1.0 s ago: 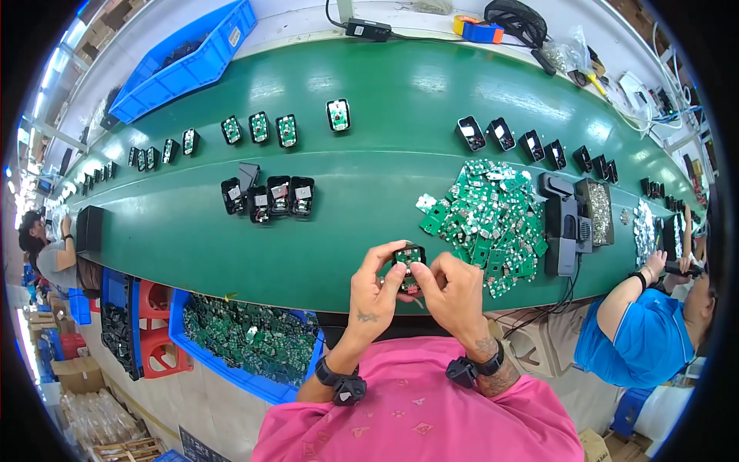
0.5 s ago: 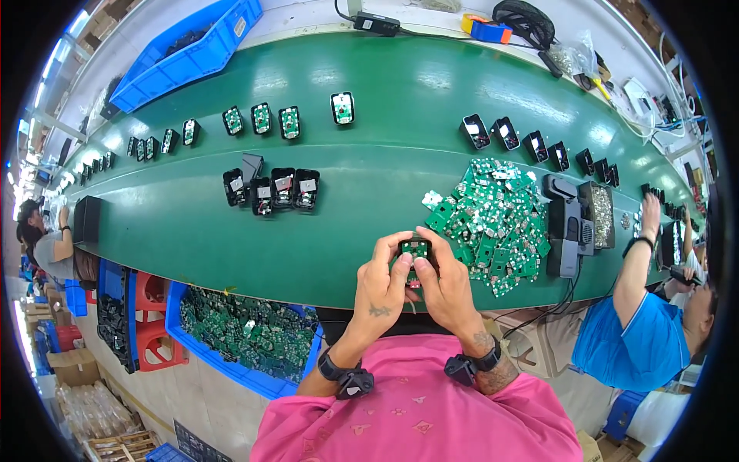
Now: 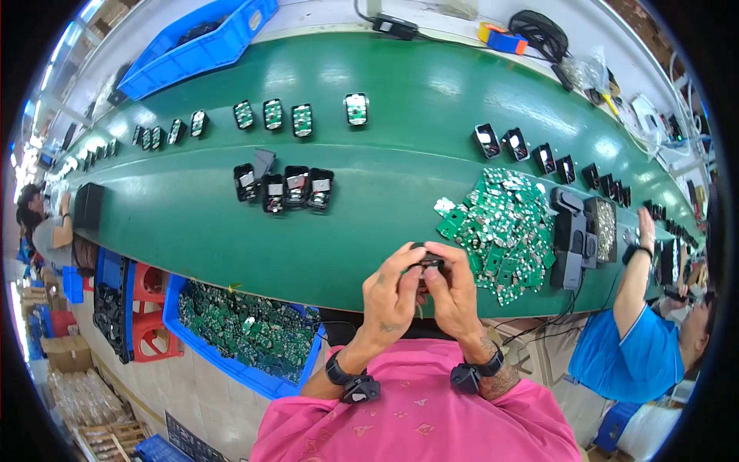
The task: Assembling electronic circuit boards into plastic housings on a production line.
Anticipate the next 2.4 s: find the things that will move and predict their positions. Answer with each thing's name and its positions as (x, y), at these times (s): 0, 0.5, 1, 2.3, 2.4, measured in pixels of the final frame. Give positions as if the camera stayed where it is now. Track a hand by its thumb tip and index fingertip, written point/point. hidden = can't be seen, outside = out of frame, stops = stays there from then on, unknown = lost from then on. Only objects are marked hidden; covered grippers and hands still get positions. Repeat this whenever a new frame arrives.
black plastic housing with green circuit board: (425, 263) (411, 124) (403, 116) stops
black plastic housing with wires: (320, 189) (325, 181) (373, 246) (413, 261) (413, 261)
left hand: (410, 260)/(410, 241) (330, 219)/(334, 164) (371, 272)/(376, 219) (420, 278)/(425, 250) (422, 277)/(423, 245)
right hand: (426, 268)/(426, 241) (414, 119)/(417, 110) (458, 244)/(465, 208) (431, 269)/(437, 256) (429, 269)/(437, 257)

